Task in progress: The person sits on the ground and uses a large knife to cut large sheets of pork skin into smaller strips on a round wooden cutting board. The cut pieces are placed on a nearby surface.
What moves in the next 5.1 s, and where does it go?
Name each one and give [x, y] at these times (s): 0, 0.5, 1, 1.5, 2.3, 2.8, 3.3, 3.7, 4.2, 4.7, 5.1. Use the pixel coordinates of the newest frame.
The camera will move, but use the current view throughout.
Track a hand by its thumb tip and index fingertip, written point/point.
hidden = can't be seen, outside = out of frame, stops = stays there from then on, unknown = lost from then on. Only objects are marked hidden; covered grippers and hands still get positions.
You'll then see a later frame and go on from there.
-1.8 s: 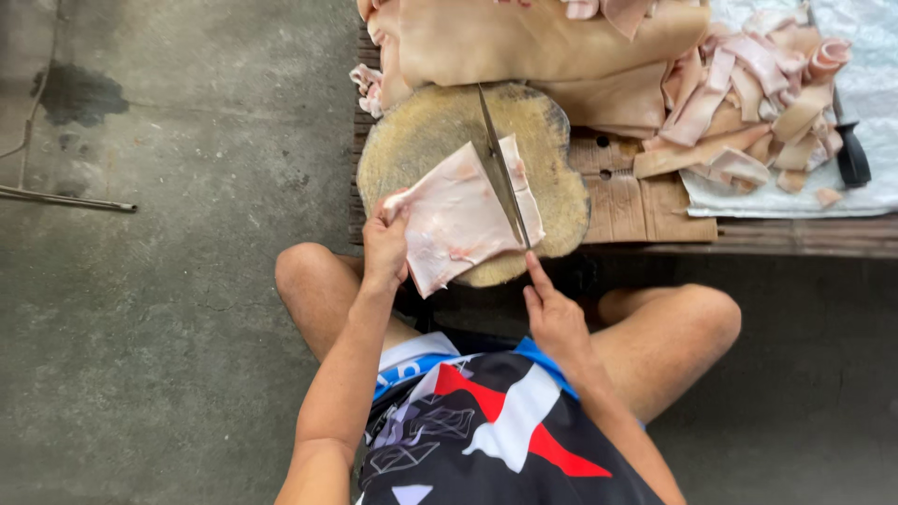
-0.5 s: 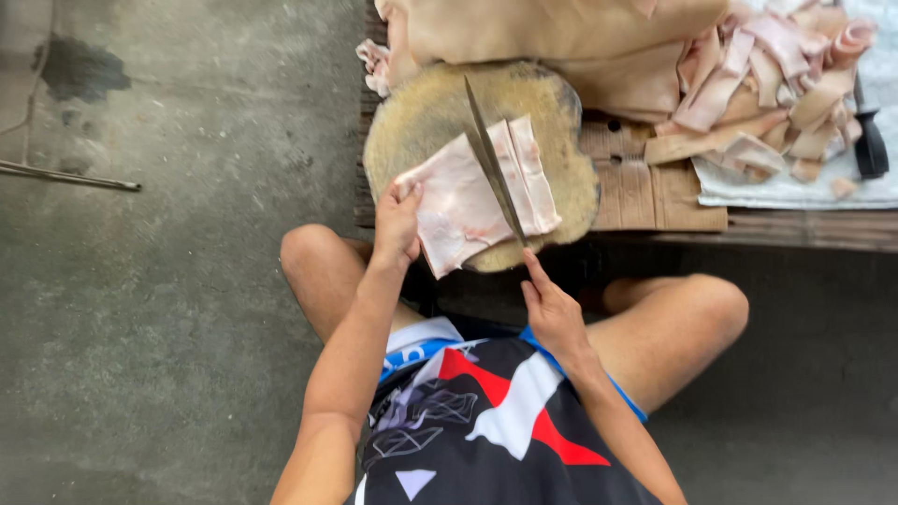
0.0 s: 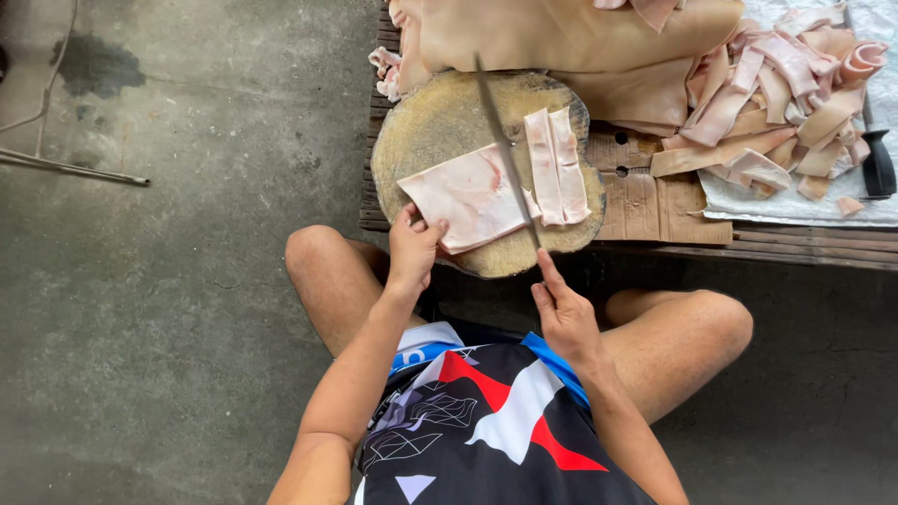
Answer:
large machete-like knife: [515, 182] [661, 163] [526, 189] [529, 218] [554, 179] [506, 189] [503, 189] [543, 180] [518, 145] [508, 204] [485, 192]
bunch of pork skin strips: [557, 167] [557, 167] [557, 167] [557, 167] [583, 166] [578, 161] [578, 161] [570, 154] stops
left hand: [442, 219]/[427, 203] [439, 217]/[426, 191] [446, 217]/[434, 191] [455, 159]/[450, 151] [442, 220]/[438, 220] [442, 212]/[443, 214] [444, 211]/[446, 212] [457, 209]/[459, 210] [459, 207]/[459, 209] [457, 207]/[459, 209] [453, 212]/[454, 219]
right hand: [536, 286]/[545, 249] [592, 323]/[616, 299] [544, 290]/[552, 251] [548, 317]/[558, 277] [563, 277]/[574, 237] [533, 291]/[538, 251] [523, 288]/[527, 250] [553, 290]/[562, 250] [549, 312]/[556, 267] [527, 301]/[532, 264] [518, 299]/[521, 264]

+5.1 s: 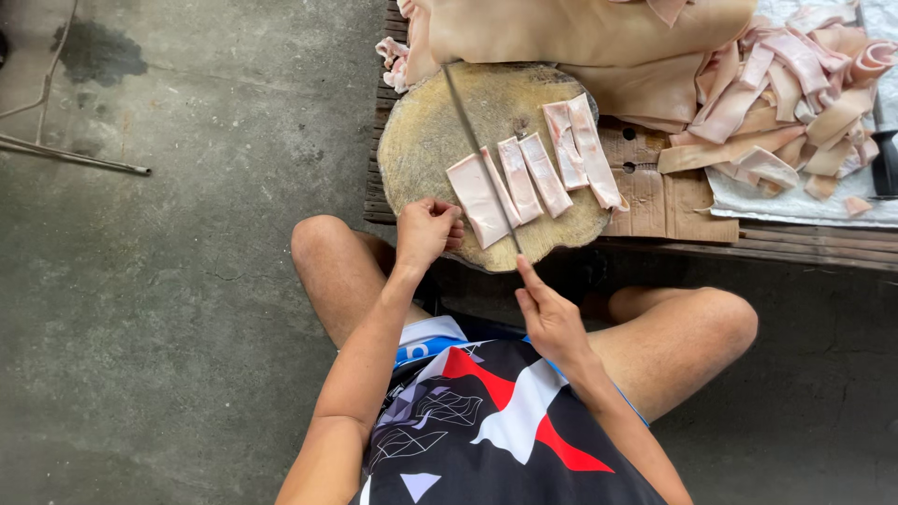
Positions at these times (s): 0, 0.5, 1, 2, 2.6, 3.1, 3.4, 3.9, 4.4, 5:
large machete-like knife: [491, 187] [760, 192] [531, 181] [655, 173] [607, 195] [606, 188] [626, 175] [673, 157] [736, 57] [635, 213]
square piece of pork skin: [481, 198] [481, 198] [503, 185] hidden hidden hidden hidden hidden hidden hidden
bunch of pork skin strips: [581, 150] [581, 150] [581, 150] [583, 199] [836, 126] hidden hidden hidden hidden hidden
long pork skin sheet stamped 1305657: hidden hidden hidden outside outside outside outside outside outside [564, 179]
left hand: [458, 206]/[458, 213] [453, 205]/[454, 211] [490, 199]/[488, 176] [547, 208]/[570, 183] [786, 134]/[796, 111] outside outside outside [625, 7]/[630, 6] [490, 157]/[452, 121]
right hand: [521, 294]/[525, 259] [575, 332]/[565, 310] [542, 290]/[550, 252] [631, 266]/[653, 230] [617, 266]/[621, 230] [625, 262]/[623, 231] [627, 254]/[640, 218] [678, 268]/[698, 229] [705, 162]/[737, 114] [617, 295]/[643, 251]

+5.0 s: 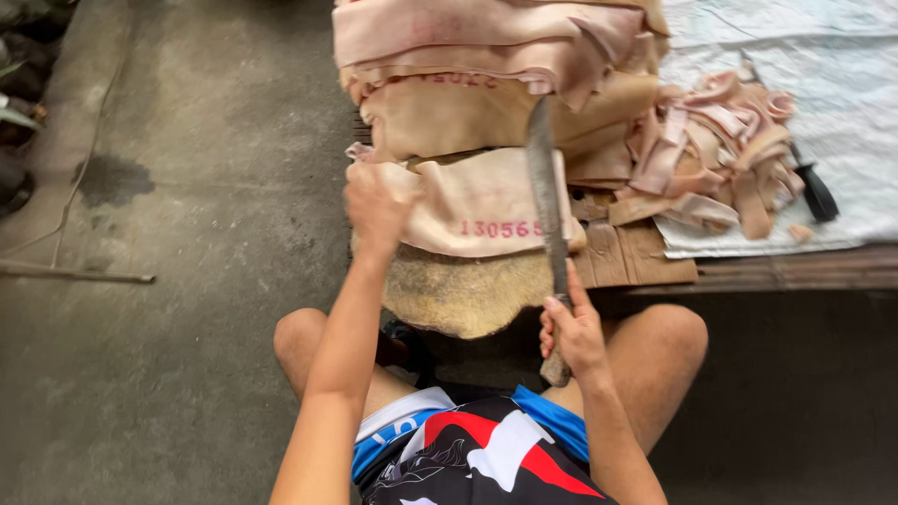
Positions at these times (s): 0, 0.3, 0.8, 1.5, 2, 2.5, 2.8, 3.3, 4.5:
large machete-like knife: [550, 224] [534, 220] [687, 179] [550, 225] [749, 183] [532, 205] [504, 214] [742, 205] [511, 229]
long pork skin sheet stamped 1305657: [477, 203] [478, 183] [640, 82] [517, 220] [725, 115] [493, 214] [476, 219] [467, 214] [439, 245]
left hand: [422, 197]/[383, 173] [415, 161]/[378, 125] [584, 64]/[578, 32] [441, 259]/[429, 244] [704, 20]/[717, 41] [391, 252]/[400, 240] [383, 264]/[394, 247] [381, 266]/[385, 244] [376, 283]/[383, 256]
right hand: [548, 300]/[567, 257] [535, 303]/[550, 262] [639, 292]/[678, 252] [550, 311]/[568, 268] [676, 309]/[729, 267] [553, 310]/[567, 267] [529, 312]/[534, 275] [649, 332]/[622, 307] [538, 318]/[541, 278]

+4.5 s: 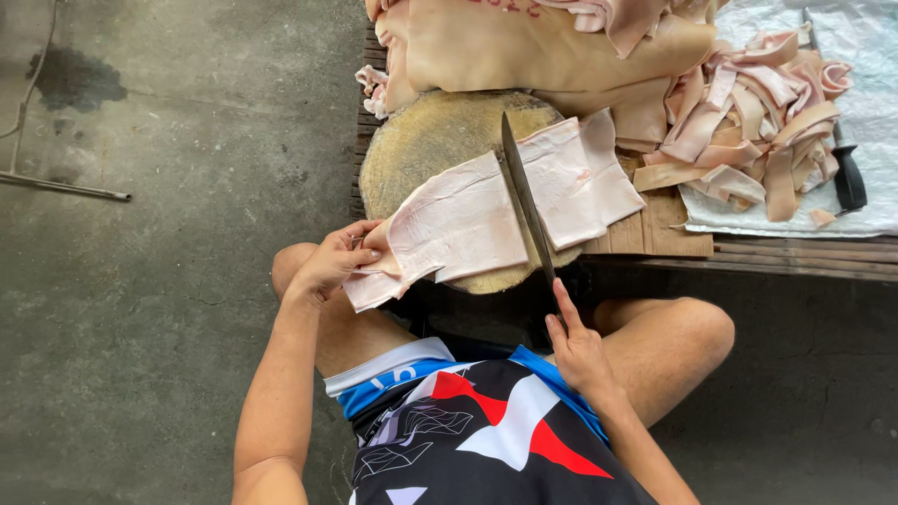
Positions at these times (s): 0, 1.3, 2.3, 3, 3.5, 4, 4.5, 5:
large machete-like knife: [530, 213] [495, 200] [488, 193] [493, 195] [524, 177] [490, 176] [466, 204] [491, 206]
long pork skin sheet stamped 1305657: [456, 224] [452, 224] [443, 224] [446, 223] [446, 224] [446, 226] [427, 219] [436, 264]
left hand: [378, 255]/[386, 226] [391, 239]/[394, 219] [400, 237]/[400, 219] [400, 238]/[402, 220] [414, 234]/[418, 218] [416, 229]/[415, 216] [404, 223]/[405, 211] [430, 276]/[423, 264]
right hand: [548, 310]/[556, 269] [517, 299]/[522, 266] [516, 301]/[521, 263] [535, 311]/[525, 289] [536, 295]/[544, 257] [529, 317]/[538, 275] [508, 306]/[509, 272] [515, 314]/[522, 276]

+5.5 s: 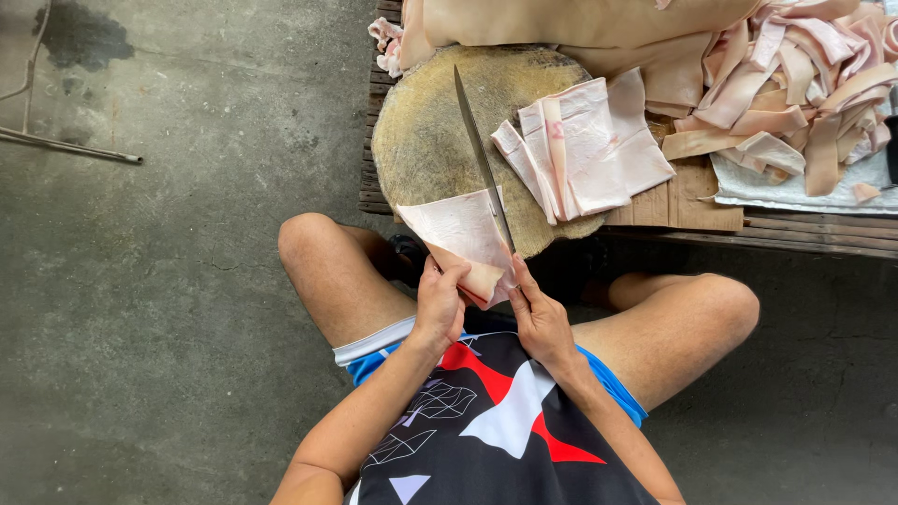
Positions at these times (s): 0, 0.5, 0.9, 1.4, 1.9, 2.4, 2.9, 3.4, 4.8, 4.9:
large machete-like knife: [490, 182] [497, 183] [490, 174] [559, 162] [508, 176] [727, 167] [503, 186] [531, 193] [518, 179] [538, 173]
long pork skin sheet stamped 1305657: [460, 241] [464, 241] [480, 264] [439, 191] [478, 203] [475, 200] [479, 207] [467, 209] [455, 195] [441, 175]
bunch of long pork skin strips: [542, 161] [542, 161] [542, 161] [589, 152] [570, 154] stops
left hand: [464, 264]/[456, 241] [464, 264]/[456, 240] [477, 284]/[475, 259] [416, 197]/[421, 176] [457, 180]/[448, 168] [446, 182]/[445, 171] [458, 203]/[464, 193] [446, 193]/[454, 179] [421, 168]/[424, 161] [409, 167]/[411, 158]
right hand: [512, 292]/[519, 255] [519, 294]/[524, 258] [518, 289]/[522, 253] [562, 264]/[578, 225] [527, 280]/[538, 242] [564, 309]/[587, 275] [528, 285]/[534, 246] [555, 281]/[562, 242] [545, 281]/[554, 242] [554, 272]/[564, 234]

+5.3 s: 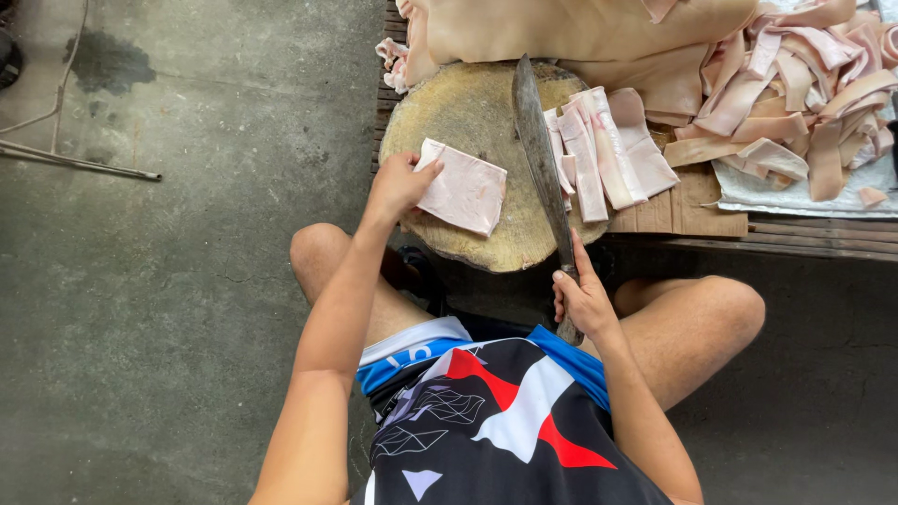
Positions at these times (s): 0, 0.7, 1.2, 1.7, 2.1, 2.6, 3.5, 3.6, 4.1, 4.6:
large machete-like knife: [549, 182] [507, 164] [504, 185] [486, 170] [561, 150] [500, 186] [535, 141] [458, 188] [597, 150] [698, 162]
long pork skin sheet stamped 1305657: [460, 187] [470, 203] [472, 207] [470, 200] [470, 198] [460, 203] [465, 200] [465, 200] [530, 187] [544, 198]
bunch of long pork skin strips: [577, 159] [556, 145] [556, 145] [556, 145] [556, 145] [556, 145] [556, 145] [556, 145] [578, 149] [599, 173]
left hand: [439, 169]/[429, 170] [437, 210]/[437, 209] [440, 210]/[439, 208] [446, 205]/[446, 208] [444, 205]/[445, 208] [446, 204]/[447, 206] [436, 206]/[440, 204] [435, 208]/[439, 205] [508, 182]/[520, 162] [575, 219]/[615, 160]
right hand: [556, 276]/[573, 229] [542, 293]/[550, 250] [524, 287]/[529, 251] [519, 288]/[523, 252] [556, 312]/[576, 266] [526, 280]/[532, 242] [518, 300]/[524, 267] [504, 295]/[503, 260] [590, 277]/[611, 236] [649, 264]/[695, 225]

